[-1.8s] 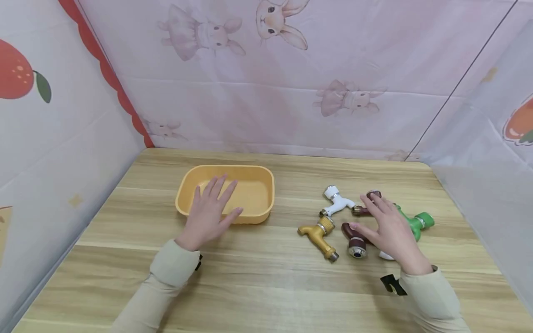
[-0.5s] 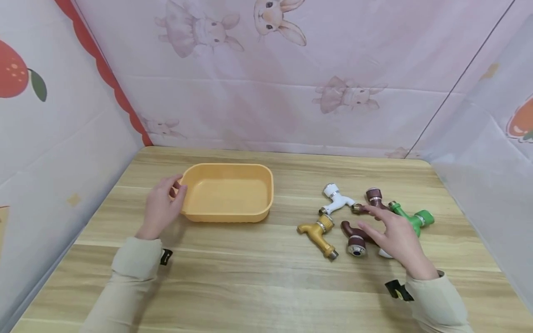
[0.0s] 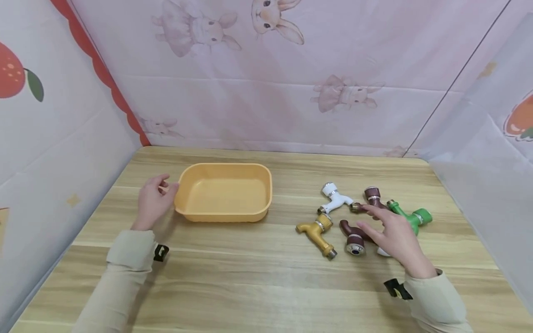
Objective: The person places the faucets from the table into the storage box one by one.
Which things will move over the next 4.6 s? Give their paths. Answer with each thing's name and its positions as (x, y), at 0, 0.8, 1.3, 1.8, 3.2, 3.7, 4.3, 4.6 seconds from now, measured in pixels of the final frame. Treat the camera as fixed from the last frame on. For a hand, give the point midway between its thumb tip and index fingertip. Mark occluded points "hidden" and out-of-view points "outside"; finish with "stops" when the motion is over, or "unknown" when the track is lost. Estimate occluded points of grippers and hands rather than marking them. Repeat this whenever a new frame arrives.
yellow plastic storage box: (223, 192) (223, 192) (224, 194) (226, 194) (236, 196) stops
left hand: (171, 179) (183, 185) (182, 192) (184, 192) (192, 191) stops
right hand: (356, 214) (347, 215) (344, 217) (338, 216) (322, 222) stops

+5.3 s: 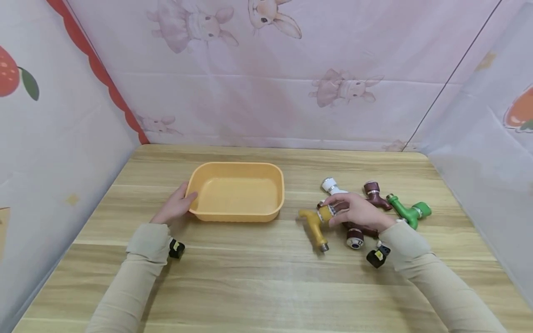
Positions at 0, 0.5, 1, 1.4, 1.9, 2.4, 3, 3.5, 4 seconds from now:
yellow faucet: (315, 221) (317, 209) (319, 199) (317, 196) (311, 192) (303, 187) (292, 178) (280, 171) (270, 164)
left hand: (192, 186) (194, 186) (194, 185) (194, 188) (193, 189) (192, 189) (192, 200) stops
right hand: (322, 214) (326, 203) (328, 194) (326, 192) (321, 188) (313, 183) (302, 175) (290, 168) (280, 162)

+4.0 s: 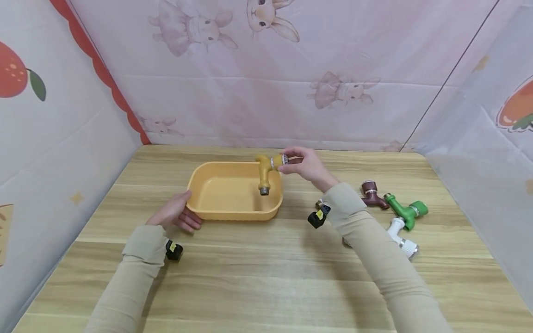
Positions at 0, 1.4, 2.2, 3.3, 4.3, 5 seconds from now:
yellow faucet: (266, 165) (242, 160) (232, 163) (217, 176) (216, 183) (212, 186)
right hand: (276, 162) (249, 156) (238, 160) (221, 172) (221, 181) (224, 183)

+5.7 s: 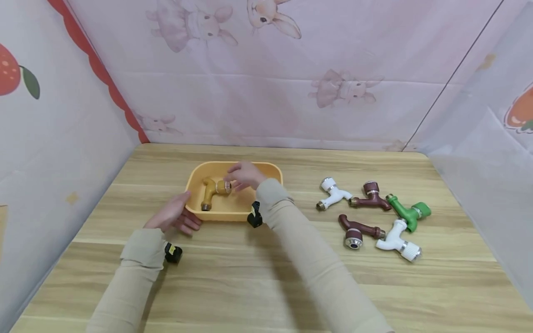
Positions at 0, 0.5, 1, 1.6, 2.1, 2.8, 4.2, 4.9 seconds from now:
right hand: (223, 175) (220, 170) (222, 173) (227, 180) (238, 184) (255, 185) (299, 185) (315, 183)

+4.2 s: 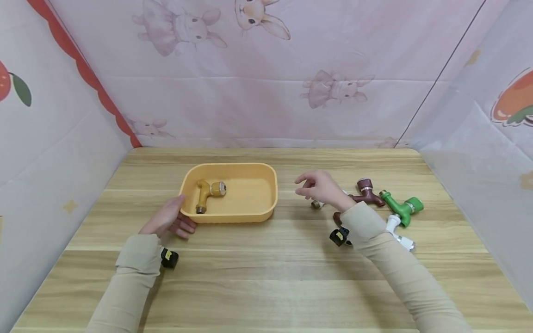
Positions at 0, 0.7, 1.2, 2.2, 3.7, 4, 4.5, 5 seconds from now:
small white faucet: (321, 202) (321, 202) (321, 202) (327, 190) (324, 193) (325, 191) (325, 182) (317, 181)
right hand: (291, 187) (309, 184) (316, 180) (317, 180) (317, 180) (318, 177) (318, 170) (311, 166)

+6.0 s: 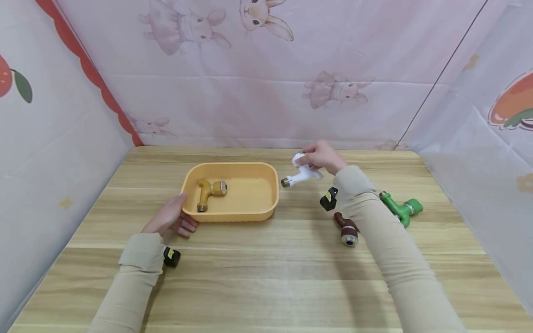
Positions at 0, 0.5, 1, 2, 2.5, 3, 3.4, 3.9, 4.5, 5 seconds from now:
small white faucet: (304, 173) (294, 171) (286, 169) (270, 168) (263, 169) (255, 171) (249, 176) (246, 186) (253, 195) (255, 197)
right hand: (293, 160) (283, 158) (275, 157) (260, 156) (254, 156) (247, 160) (243, 164) (240, 174) (249, 183) (251, 184)

